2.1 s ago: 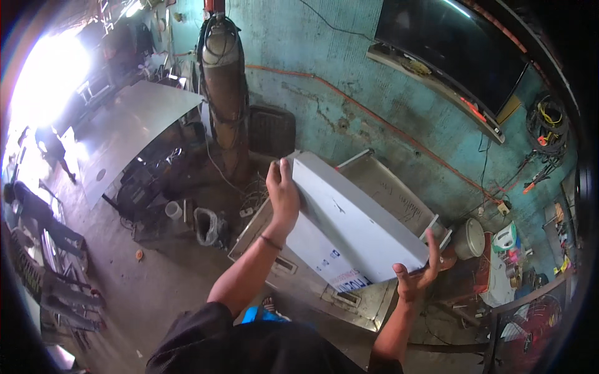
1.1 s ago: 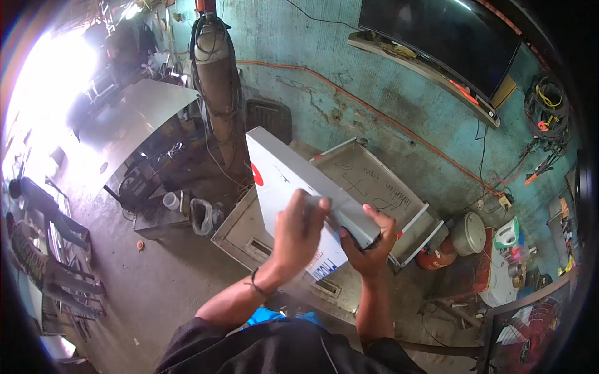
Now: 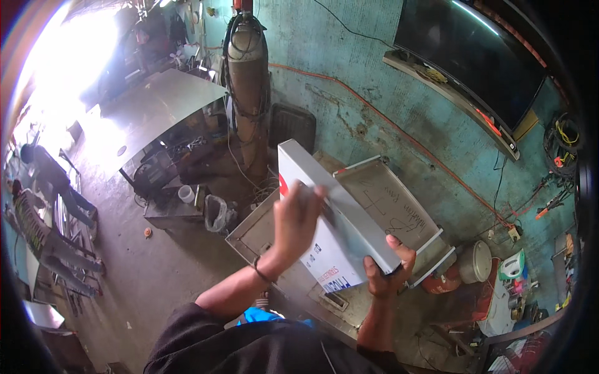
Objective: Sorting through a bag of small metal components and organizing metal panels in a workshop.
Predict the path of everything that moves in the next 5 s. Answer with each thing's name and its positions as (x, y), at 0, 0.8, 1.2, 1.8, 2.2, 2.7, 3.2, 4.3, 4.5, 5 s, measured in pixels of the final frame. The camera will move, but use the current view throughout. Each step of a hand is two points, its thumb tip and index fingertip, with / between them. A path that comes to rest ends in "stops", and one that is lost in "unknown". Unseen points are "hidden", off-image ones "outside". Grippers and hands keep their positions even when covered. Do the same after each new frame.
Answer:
stainless steel panel with white film: (332, 223) (331, 222) (329, 213) (330, 211) (329, 209) (331, 211) (340, 222) stops
small pointed metal blade: (314, 191) (324, 198) (352, 240) (366, 248) (369, 253) (372, 257) (304, 172) (289, 146) stops
left hand: (322, 197)/(318, 202) (337, 211)/(327, 218) (352, 232)/(342, 237) (369, 245)/(356, 251) (371, 245)/(361, 249) (377, 247)/(360, 254) (321, 177)/(315, 192) (305, 153)/(298, 166) stops
right hand: (364, 261)/(390, 243) (368, 266)/(394, 245) (370, 259)/(397, 238) (356, 257)/(370, 239) (356, 260)/(364, 241) (359, 259)/(361, 245) (358, 256)/(369, 240) (371, 264)/(397, 245) (372, 265)/(395, 246) (377, 265)/(395, 249)

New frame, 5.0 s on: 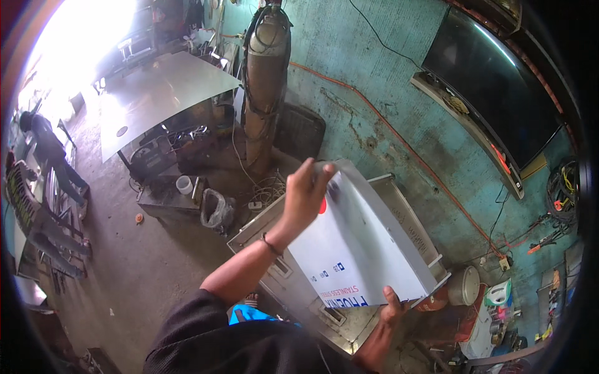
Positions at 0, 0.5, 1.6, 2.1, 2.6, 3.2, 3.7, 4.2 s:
stainless steel panel with white film: (358, 241) (362, 248) (360, 245) (360, 246) (356, 243) (361, 248) (360, 247) (365, 257)
small pointed metal blade: (321, 166) (360, 224) (336, 190) (335, 184) (317, 162) (331, 179) (334, 211) (392, 190)
left hand: (333, 172)/(322, 183) (365, 221)/(348, 223) (342, 184)/(331, 193) (342, 182)/(331, 189) (332, 174)/(325, 181) (334, 181)/(326, 185) (338, 204)/(328, 210) (399, 194)/(383, 186)
right hand: (386, 289)/(403, 275) (388, 292)/(410, 275) (382, 290)/(407, 272) (381, 291)/(405, 275) (382, 290)/(407, 274) (386, 292)/(404, 277) (377, 285)/(385, 272) (376, 277)/(382, 266)

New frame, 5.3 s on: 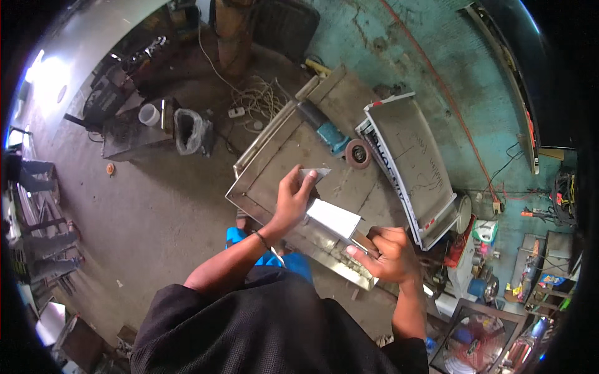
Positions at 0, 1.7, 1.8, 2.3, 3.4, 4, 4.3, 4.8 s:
stainless steel panel with white film: (335, 224) (307, 191) stops
small pointed metal blade: (314, 175) (310, 200) (311, 199) (316, 200) (312, 200) stops
left hand: (313, 171)/(310, 176) (311, 203)/(296, 206) (312, 204)/(296, 206) (314, 205)/(300, 209) (312, 205)/(298, 208) (312, 201)/(296, 208) stops
right hand: (353, 250)/(370, 250) (334, 214)/(349, 215) (333, 215)/(346, 214) (331, 213)/(350, 214) (327, 215)/(347, 217) (326, 214)/(351, 217) stops

